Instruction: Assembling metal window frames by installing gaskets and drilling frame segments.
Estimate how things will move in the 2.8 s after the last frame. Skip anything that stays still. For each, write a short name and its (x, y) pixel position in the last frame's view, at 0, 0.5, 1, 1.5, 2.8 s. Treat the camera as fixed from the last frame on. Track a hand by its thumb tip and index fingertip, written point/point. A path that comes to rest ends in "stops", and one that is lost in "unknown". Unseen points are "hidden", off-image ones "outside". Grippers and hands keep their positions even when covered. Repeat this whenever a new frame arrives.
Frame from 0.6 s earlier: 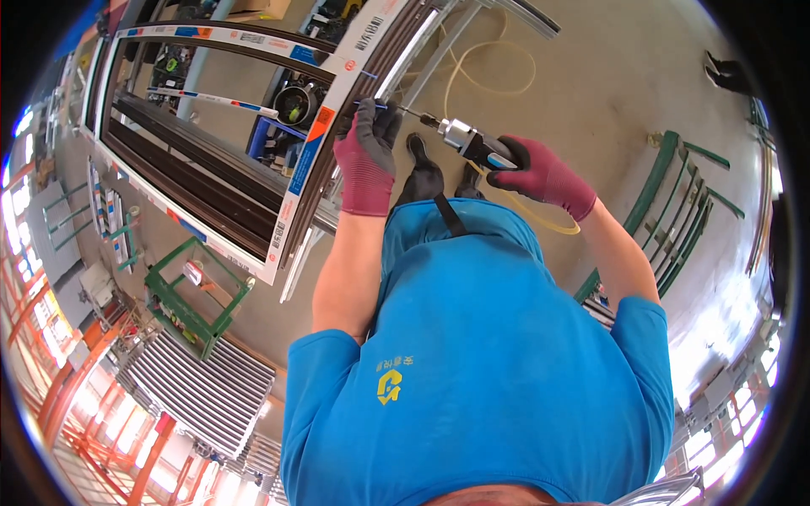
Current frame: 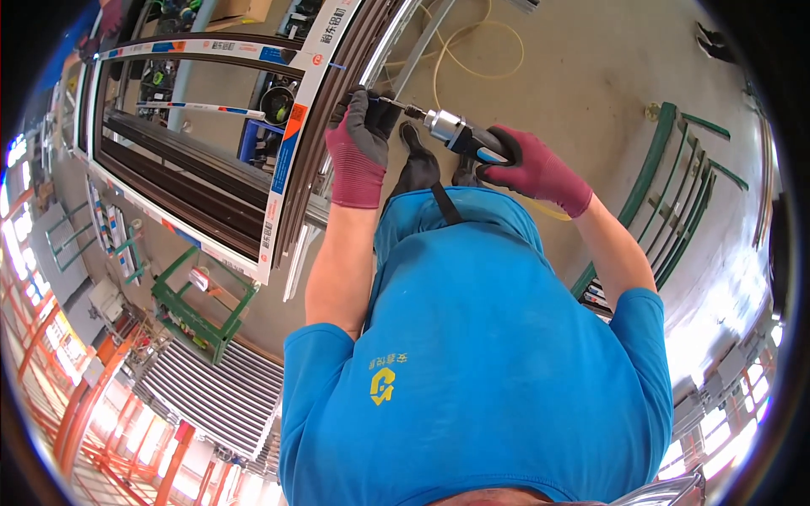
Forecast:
silver and black pneumatic screwdriver: (461, 135) (457, 134) (433, 119) (418, 110) (400, 101)
left hand: (358, 93)/(357, 89) (362, 92)/(364, 88) (352, 79)/(356, 79) (346, 77)/(350, 78) (262, 34)/(282, 46)
right hand: (488, 173)/(488, 151) (484, 173)/(483, 148) (454, 155)/(460, 131) (441, 144)/(449, 122) (420, 133)/(431, 115)

